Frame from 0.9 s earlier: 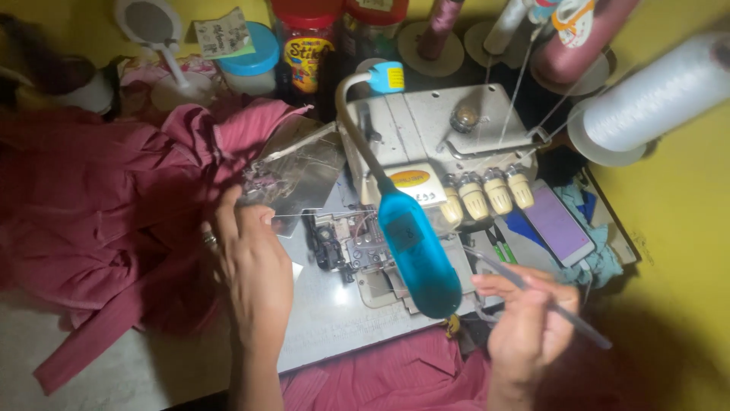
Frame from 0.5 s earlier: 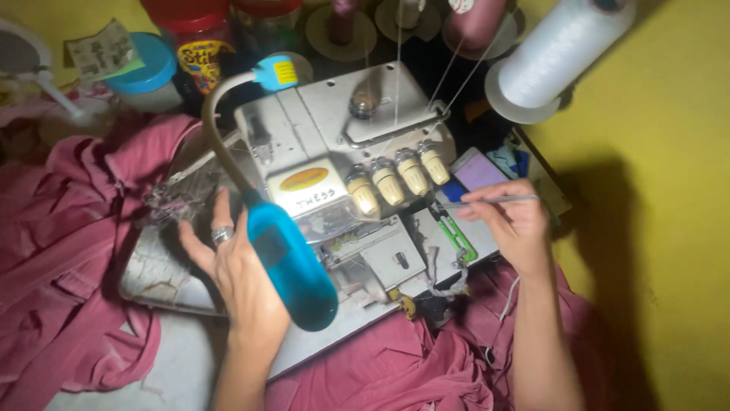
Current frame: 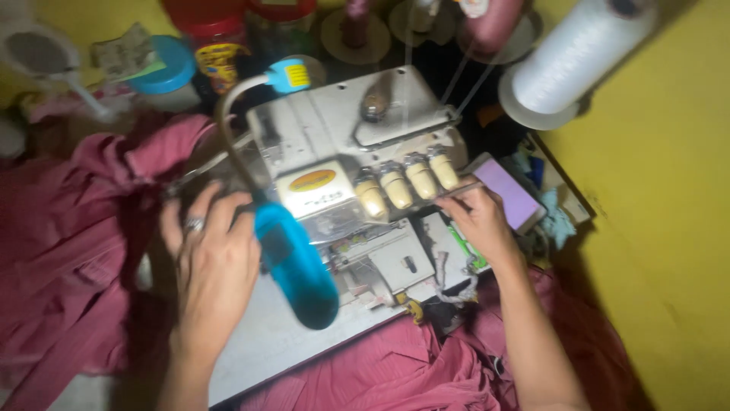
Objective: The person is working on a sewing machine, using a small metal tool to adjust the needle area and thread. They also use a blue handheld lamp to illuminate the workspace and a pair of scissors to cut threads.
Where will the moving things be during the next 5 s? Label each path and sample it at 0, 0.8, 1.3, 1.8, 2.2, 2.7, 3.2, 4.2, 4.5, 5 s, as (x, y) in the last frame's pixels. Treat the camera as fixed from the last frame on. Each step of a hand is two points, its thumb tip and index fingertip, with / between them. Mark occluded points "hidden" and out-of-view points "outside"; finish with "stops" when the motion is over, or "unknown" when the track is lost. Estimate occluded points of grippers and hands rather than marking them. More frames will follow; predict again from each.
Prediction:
shiny metal cloth plate: (178, 263) (170, 269) (170, 269) (178, 272) (240, 248) (241, 236) (226, 252) stops
white hinged looper cover: (397, 260) (397, 260) (396, 255) (377, 223) (374, 229) stops
metal presser foot arm: (200, 171) (200, 171) (200, 171) (200, 171) (200, 171) (200, 171) (200, 171) (200, 171) (200, 171) (183, 168)
white sewing thread: hidden (267, 206) (263, 199) (215, 194) hidden hidden hidden hidden hidden hidden
left hand: (245, 234)/(254, 223) (256, 201)/(249, 205) (246, 191)/(235, 193) (186, 192)/(193, 173) (157, 260)/(196, 205) (251, 229)/(254, 196) (264, 206)/(229, 173) (270, 171)/(251, 139) (260, 159)/(244, 138) (169, 188)/(155, 164)
right hand: (439, 202)/(451, 195) (426, 247)/(431, 252) (372, 304)/(397, 236) (331, 206)/(431, 186) (393, 291)/(420, 252) (389, 281)/(397, 248) (389, 274)/(399, 256) (390, 278)/(399, 286) (387, 275)/(389, 274) (288, 94)/(272, 93)

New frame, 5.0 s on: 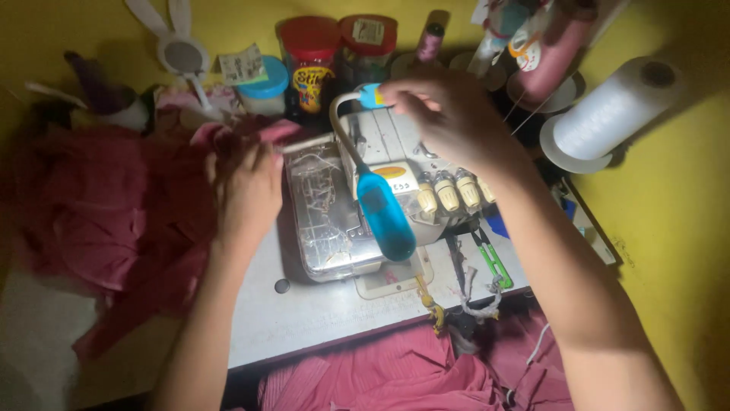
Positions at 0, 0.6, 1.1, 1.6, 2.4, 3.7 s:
blue gooseneck lamp: (384, 215) (375, 212) (377, 214) (379, 214) (384, 215) (223, 171)
metal presser foot arm: (285, 148) hidden hidden hidden hidden (368, 226)
left hand: (279, 159)/(270, 141) (354, 218)/(350, 208) (353, 222)/(356, 213) (361, 209)/(356, 213) (357, 220)/(363, 220) (204, 198)/(168, 191)
right hand: (401, 97)/(388, 96) (351, 104)/(359, 113) (360, 111)/(372, 113) (357, 112)/(371, 116) (359, 112)/(369, 117) (447, 295)/(439, 303)

